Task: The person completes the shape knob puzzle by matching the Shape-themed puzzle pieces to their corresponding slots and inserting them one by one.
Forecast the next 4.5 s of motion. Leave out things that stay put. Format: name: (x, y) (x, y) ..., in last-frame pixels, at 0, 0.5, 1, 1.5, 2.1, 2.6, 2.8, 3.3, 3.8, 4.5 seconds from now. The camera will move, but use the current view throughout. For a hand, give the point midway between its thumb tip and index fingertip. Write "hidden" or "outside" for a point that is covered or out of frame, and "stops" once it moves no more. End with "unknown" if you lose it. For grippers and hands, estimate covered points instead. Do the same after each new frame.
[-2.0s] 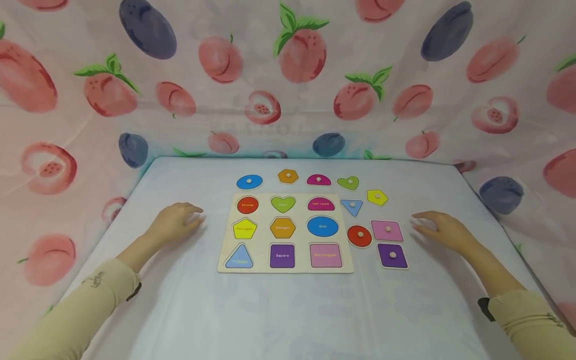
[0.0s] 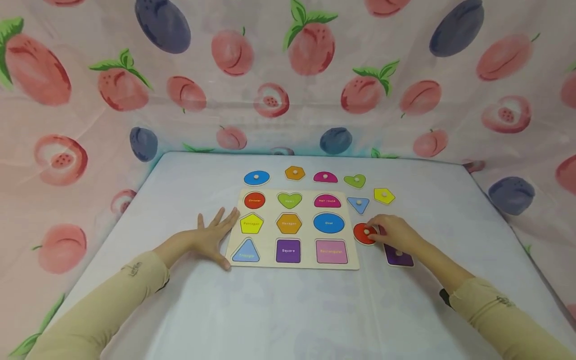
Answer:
red circle puzzle piece: (365, 233) (366, 234) (367, 233) (368, 231) (354, 218) (332, 208) (323, 204) (301, 199) (277, 199) (258, 198)
right hand: (367, 233) (366, 233) (368, 233) (367, 230) (353, 218) (332, 207) (323, 204) (302, 198) (279, 198) (259, 196)

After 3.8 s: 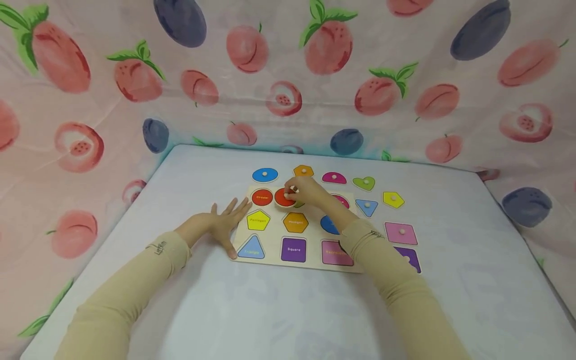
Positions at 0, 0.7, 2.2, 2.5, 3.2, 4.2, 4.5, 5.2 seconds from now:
red circle puzzle piece: (285, 197) (266, 195) stops
right hand: (287, 196) (267, 193) (264, 193) (263, 195) (263, 194) (271, 199) (277, 202) (299, 199)

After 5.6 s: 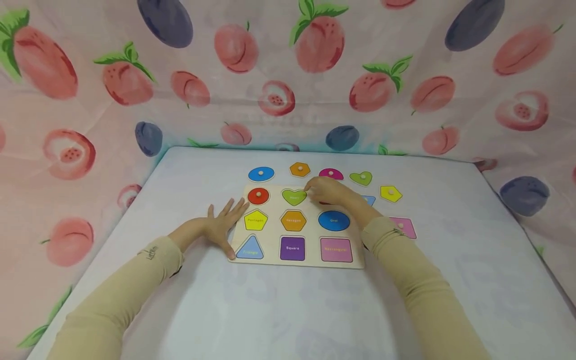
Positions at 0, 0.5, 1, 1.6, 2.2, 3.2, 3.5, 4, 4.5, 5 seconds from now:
green heart puzzle piece: (361, 178) (361, 178) (361, 178) (361, 178) (360, 178) (358, 179) (357, 180) (354, 179) (347, 182) (337, 185)
right hand: (308, 193) (323, 191) (340, 184) (352, 180) (360, 179) (363, 177) (361, 178) (359, 177) (352, 180) (342, 183)

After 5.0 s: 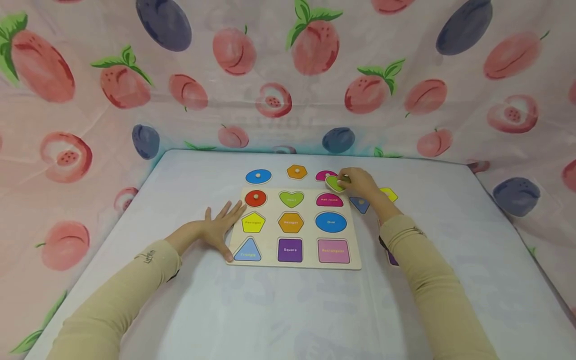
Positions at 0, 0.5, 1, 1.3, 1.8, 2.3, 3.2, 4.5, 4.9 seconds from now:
green heart puzzle piece: (336, 184) (325, 188) (314, 194) (305, 196) (295, 197) (291, 198) stops
right hand: (339, 183) (328, 186) (316, 193) (307, 195) (297, 196) (291, 196) stops

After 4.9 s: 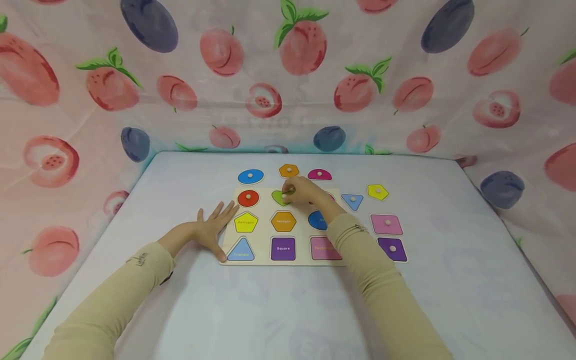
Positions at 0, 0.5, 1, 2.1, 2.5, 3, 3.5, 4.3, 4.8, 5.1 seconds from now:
right hand: (285, 197) (294, 193) (306, 191) (323, 174) (320, 171) (320, 175) stops

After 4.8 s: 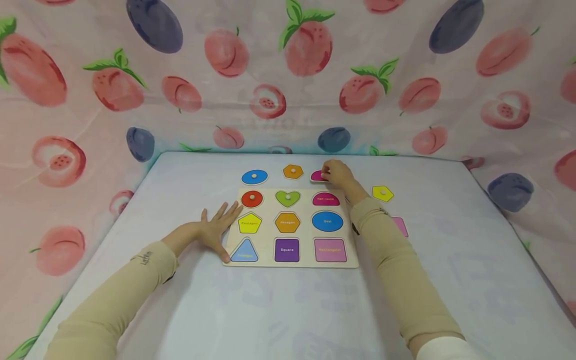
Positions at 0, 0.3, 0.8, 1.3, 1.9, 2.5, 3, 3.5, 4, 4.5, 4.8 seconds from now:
magenta semicircle puzzle piece: (322, 176) (324, 178) (331, 182) (331, 191) (327, 199) stops
right hand: (325, 175) (327, 176) (333, 181) (333, 190) (328, 198) stops

